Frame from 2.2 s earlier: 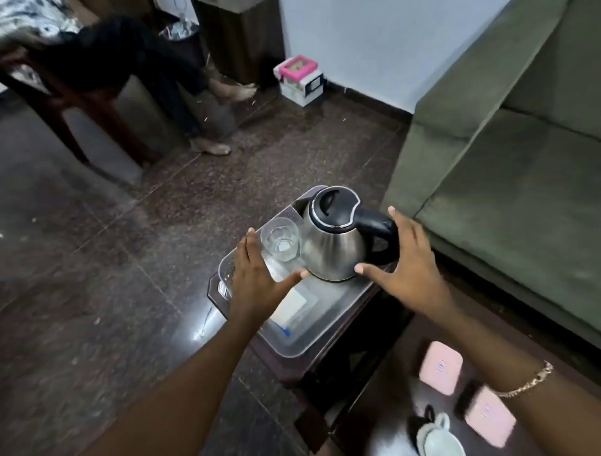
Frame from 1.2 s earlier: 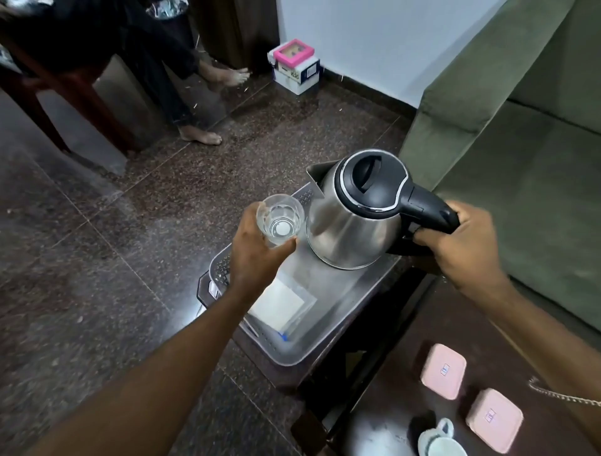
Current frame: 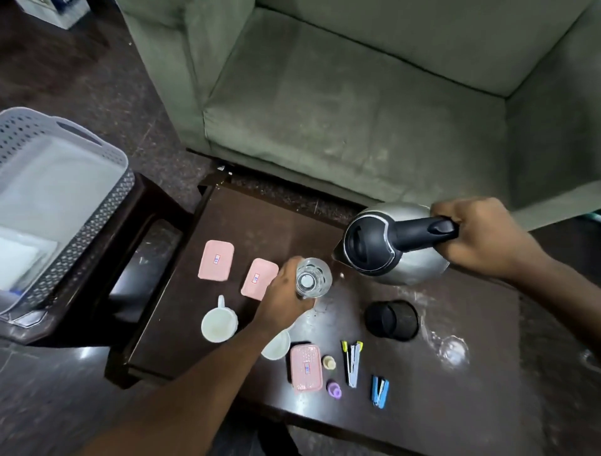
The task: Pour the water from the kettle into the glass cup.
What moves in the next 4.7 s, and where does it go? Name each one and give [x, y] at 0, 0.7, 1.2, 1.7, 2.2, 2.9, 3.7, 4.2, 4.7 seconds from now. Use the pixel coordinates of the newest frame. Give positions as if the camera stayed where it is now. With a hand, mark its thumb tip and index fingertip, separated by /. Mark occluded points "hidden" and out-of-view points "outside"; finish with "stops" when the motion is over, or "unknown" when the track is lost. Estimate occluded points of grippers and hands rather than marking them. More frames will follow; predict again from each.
steel electric kettle: [394, 244] [417, 255] [433, 245] [444, 245] [442, 241] [438, 243] [418, 260] [404, 240] [334, 167]
clear glass cup: [312, 278] [321, 278] stops
left hand: [311, 301]/[306, 263] [323, 302]/[319, 265] [329, 299]/[325, 267] [329, 301]/[325, 265] [331, 303]/[326, 264] [330, 304]/[323, 264] [337, 314]/[316, 250] [367, 279]/[342, 216] [317, 204]/[290, 145]
right hand: [448, 241]/[452, 237] [450, 257]/[450, 249] [457, 253]/[456, 247] [459, 252]/[457, 243] [462, 252]/[456, 243] [450, 252]/[450, 244] [451, 260]/[447, 253] [447, 242]/[459, 238] [398, 179]/[412, 175]

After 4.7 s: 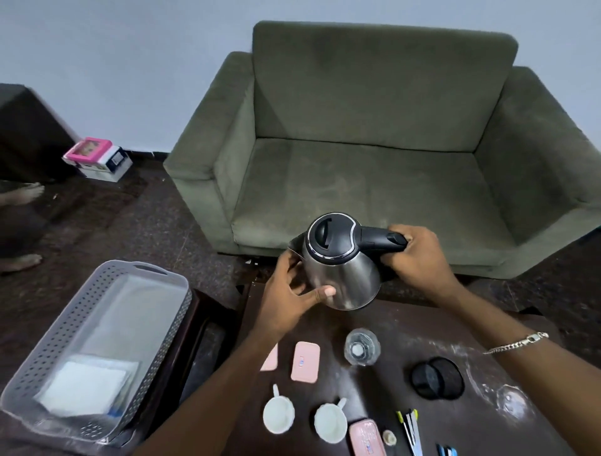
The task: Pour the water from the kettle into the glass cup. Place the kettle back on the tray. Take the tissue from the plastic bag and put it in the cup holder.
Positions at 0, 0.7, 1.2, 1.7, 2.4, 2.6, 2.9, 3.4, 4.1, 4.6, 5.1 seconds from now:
steel electric kettle: [340, 263] [146, 260] [94, 290] [104, 296] stops
clear zip bag with blue seal: [87, 387] [87, 387] [87, 387] [87, 387] [92, 389] [87, 374] [90, 349] [147, 325] [284, 296] [355, 288] [352, 268]
white tissue: [83, 389] [83, 389] [83, 389] [83, 389] [93, 391] [82, 380] [111, 356] [169, 308] [280, 293] hidden hidden
left hand: [335, 291]/[305, 250] [126, 292]/[95, 246] [79, 318]/[55, 274] [93, 326]/[73, 290] [87, 381]/[71, 372] [84, 367]/[79, 374] [69, 345]/[83, 344] [111, 337]/[99, 317] [248, 298]/[265, 267] [339, 328]/[371, 289] [321, 292]/[334, 252]
right hand: [389, 260]/[397, 257] [195, 255]/[195, 246] [141, 288]/[141, 277] [145, 293]/[132, 284] [84, 407]/[93, 380] [85, 408]/[84, 368] [97, 353]/[106, 355] [189, 303]/[205, 271] [317, 286]/[312, 287] [342, 293]/[308, 295] [335, 305]/[331, 292]

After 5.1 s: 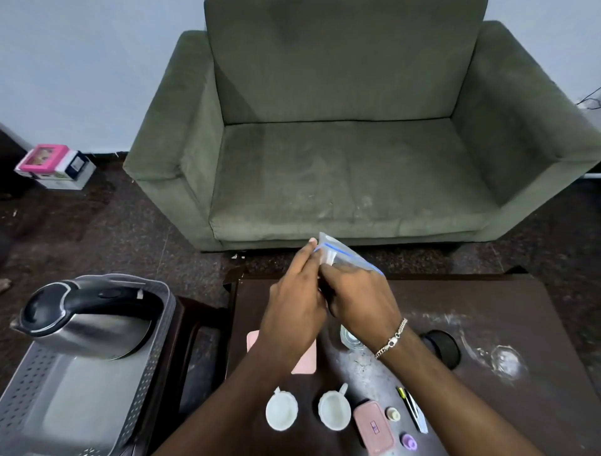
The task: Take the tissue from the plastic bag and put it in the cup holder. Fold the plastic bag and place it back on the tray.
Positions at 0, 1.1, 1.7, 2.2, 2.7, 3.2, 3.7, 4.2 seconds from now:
clear zip bag with blue seal: [343, 259] [402, 319] [418, 333] [408, 302] [385, 289] [369, 265] [372, 274] [379, 285]
white tissue: hidden [476, 331] [443, 349] stops
left hand: [312, 288]/[322, 244] [369, 307]/[382, 269] [385, 316]/[393, 283] [378, 279]/[366, 257] [355, 311]/[328, 250] [341, 267]/[316, 244] [326, 268]/[327, 264] [359, 292]/[356, 281]
right hand: [328, 299]/[323, 287] [514, 328]/[515, 327] [473, 353]/[462, 344] [379, 348]/[395, 320] [412, 264]/[423, 261] [399, 271]/[428, 217] [395, 272]/[399, 266] [397, 258]/[404, 242]

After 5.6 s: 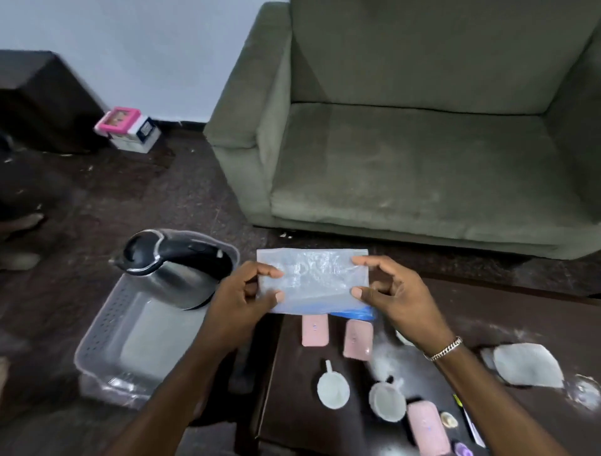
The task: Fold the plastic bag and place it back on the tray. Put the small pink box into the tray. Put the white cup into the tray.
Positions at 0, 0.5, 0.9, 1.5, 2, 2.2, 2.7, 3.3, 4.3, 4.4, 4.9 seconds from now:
clear zip bag with blue seal: [314, 282] [147, 345] [151, 350] [154, 353] [132, 341] stops
small pink box: [315, 329] [315, 329] [315, 329] [315, 329] [315, 329] [315, 329] [315, 327] [238, 328] [152, 355] [149, 355] [146, 354]
small pink box: [358, 339] [358, 339] [358, 339] [358, 339] [358, 339] [358, 339] [349, 338] [285, 323] [174, 359] stops
left hand: [282, 293]/[279, 273] [104, 351]/[115, 333] [132, 365]/[136, 335] [150, 381]/[156, 337] [170, 338]/[155, 337] [234, 335]/[226, 327] [314, 353]/[313, 305] [234, 356]/[244, 299] [140, 383]/[165, 326] [139, 383]/[163, 324] [239, 370]/[236, 318]
right hand: [354, 290]/[352, 262] [196, 362]/[177, 341] [171, 370]/[178, 370] [153, 372]/[155, 367] [185, 352]/[188, 342] [271, 340]/[274, 325] [350, 362]/[354, 317] [278, 348]/[287, 298] [164, 388]/[180, 338] [161, 388]/[179, 332] [267, 370]/[280, 329]

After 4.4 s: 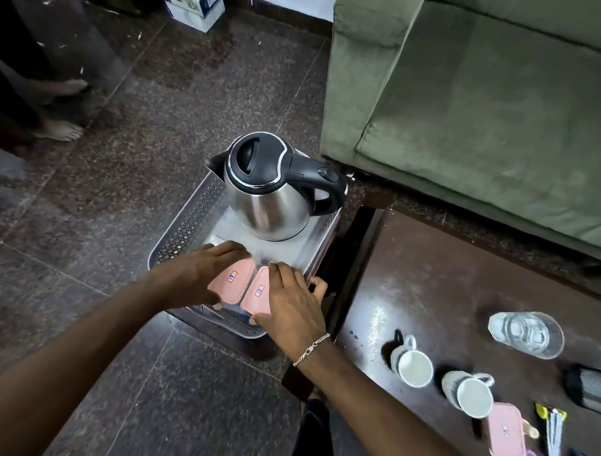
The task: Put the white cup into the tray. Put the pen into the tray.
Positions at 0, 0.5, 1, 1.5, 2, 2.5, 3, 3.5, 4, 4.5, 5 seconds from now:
small pink box: [506, 430] [506, 430] [506, 430] [506, 430] [506, 430] [506, 430] [506, 430] [506, 430] [506, 430] [510, 431] [447, 372]
white cup: [412, 366] [416, 366] [419, 367] [384, 344] [224, 244] [226, 221] stops
white cup: [470, 394] [470, 394] [466, 392] [437, 363] [307, 262] [285, 255] stops
bunch of pens with yellow caps: [551, 427] [551, 427] [551, 427] [551, 427] [551, 427] [551, 427] [551, 427] [551, 427] [551, 427] [555, 424] [514, 381]
left hand: [220, 306]/[251, 250] [348, 333]/[358, 275] [425, 393]/[430, 348] [389, 367]/[392, 328] [231, 266]/[228, 221] [224, 242]/[227, 203] [237, 232]/[226, 210] [455, 314]/[450, 282] [532, 441]/[519, 378] outside/[509, 395] [438, 403]/[458, 334]
right hand: [249, 321]/[271, 265] [379, 342]/[396, 298] [461, 415]/[468, 374] [436, 386]/[439, 342] [299, 283]/[309, 241] [286, 273]/[287, 241] [298, 270]/[314, 242] [473, 331]/[492, 314] [562, 427]/[567, 407] [567, 442]/[562, 417] [511, 397]/[519, 368]

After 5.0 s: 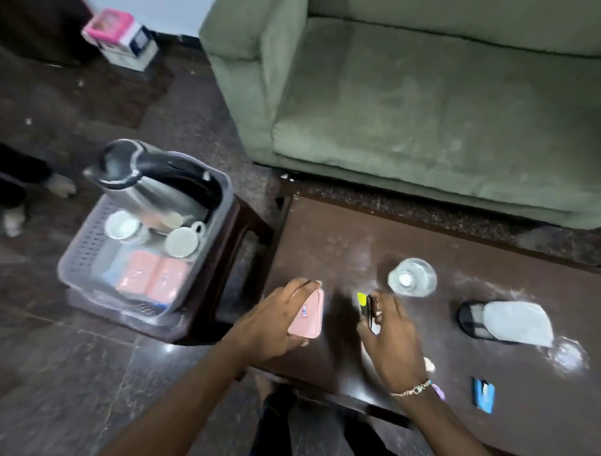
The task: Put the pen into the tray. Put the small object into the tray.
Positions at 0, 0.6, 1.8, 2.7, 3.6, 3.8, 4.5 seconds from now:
small pink box: [306, 312] [86, 264] [99, 263] hidden hidden [106, 261] [106, 261]
bunch of pens with yellow caps: [369, 311] [150, 268] [150, 270] [159, 280] [159, 280] [159, 280] hidden
small cream bottle: [429, 365] [429, 365] [429, 365] hidden [406, 348] [356, 321] [124, 275]
small purple bottle: [439, 392] [439, 392] [439, 392] hidden [418, 370] [377, 336] [135, 267]
left hand: [307, 342]/[316, 280] [82, 293]/[100, 234] [86, 284]/[94, 258] [380, 348]/[384, 309] [409, 353]/[408, 344] [358, 327]/[357, 318] [121, 283]/[114, 274]
right hand: [363, 324]/[367, 298] [143, 280]/[151, 254] [140, 274]/[150, 258] [385, 334]/[400, 316] [420, 374]/[422, 370] [376, 339]/[376, 337] [130, 275]/[133, 265]

